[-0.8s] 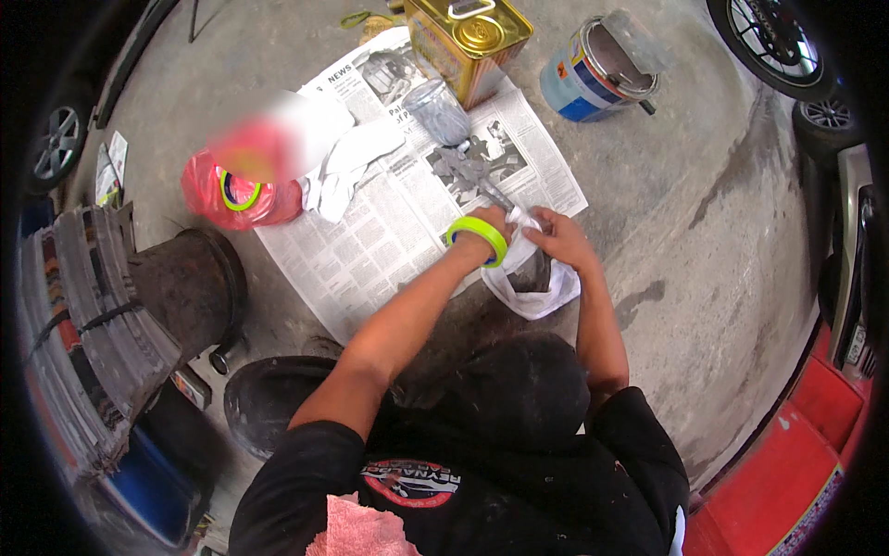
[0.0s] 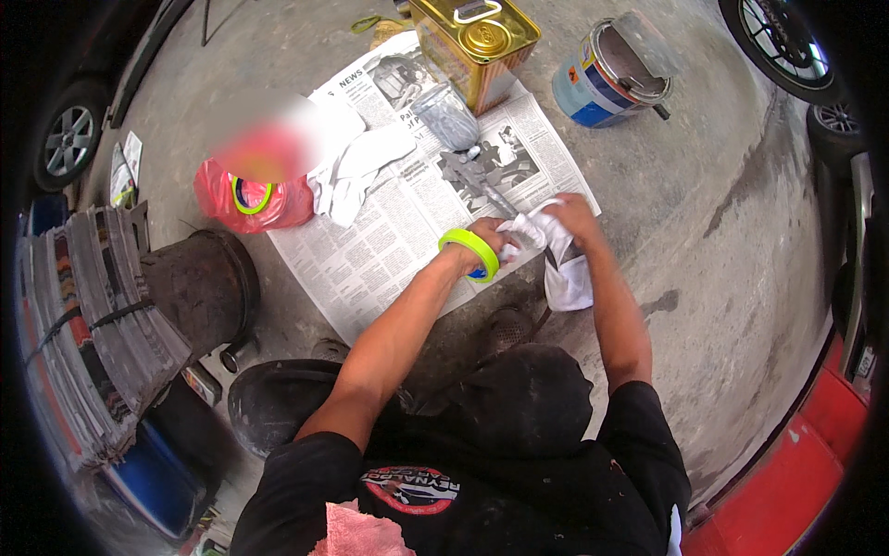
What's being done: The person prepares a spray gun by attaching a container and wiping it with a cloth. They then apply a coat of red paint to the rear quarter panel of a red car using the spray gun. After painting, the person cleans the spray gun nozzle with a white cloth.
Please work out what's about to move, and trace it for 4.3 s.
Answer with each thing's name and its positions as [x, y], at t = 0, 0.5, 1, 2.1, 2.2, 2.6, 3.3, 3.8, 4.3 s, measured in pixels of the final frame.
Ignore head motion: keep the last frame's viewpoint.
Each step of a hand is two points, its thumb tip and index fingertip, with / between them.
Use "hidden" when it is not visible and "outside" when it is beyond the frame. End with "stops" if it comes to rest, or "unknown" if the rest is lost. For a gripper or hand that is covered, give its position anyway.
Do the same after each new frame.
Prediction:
white wiping cloth: [558, 257] [564, 252] [564, 257] [573, 225] [567, 225] [519, 257] [386, 255] stops
left hand: [516, 237]/[520, 234] [530, 228]/[510, 239] [534, 227]/[502, 235] [530, 237]/[525, 245] [532, 242]/[521, 251] [515, 238]/[520, 233] [332, 259]/[334, 239] [322, 254]/[323, 237] [320, 261]/[322, 246]
right hand: [545, 213]/[544, 210] [556, 215]/[558, 216] [577, 235]/[563, 216] [540, 234]/[540, 225] [542, 233]/[543, 226] [540, 222]/[537, 221] [536, 233]/[533, 211] [652, 73]/[675, 64] [632, 75]/[653, 55]

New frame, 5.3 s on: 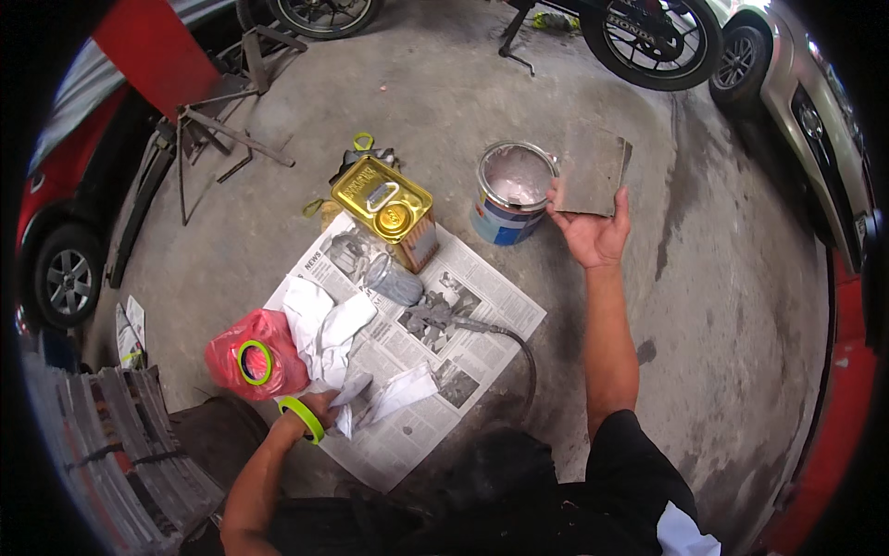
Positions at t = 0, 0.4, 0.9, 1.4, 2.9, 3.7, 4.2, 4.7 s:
white wiping cloth: [378, 398] [376, 399] [378, 398] [380, 397] [379, 422] [379, 422] [379, 422] [391, 407]
flat metal spreader plate: [592, 174] [530, 152] [530, 158] [534, 158] [347, 309] [326, 376] [315, 421] [493, 396]
flat metal spreader plate: hidden hidden hidden hidden [575, 176] [527, 176] stops
left hand: [337, 413]/[337, 394] [334, 410]/[336, 394] [337, 412]/[341, 394] [339, 413]/[342, 398] [337, 353]/[349, 352] outside [289, 437]/[283, 430] [369, 431]/[374, 418]
right hand: [620, 186]/[577, 169] [524, 175]/[547, 152] [527, 181]/[546, 165] [540, 178]/[563, 167] [593, 197]/[595, 190] [566, 254]/[568, 248] [377, 385]/[364, 335] [501, 381]/[495, 385]

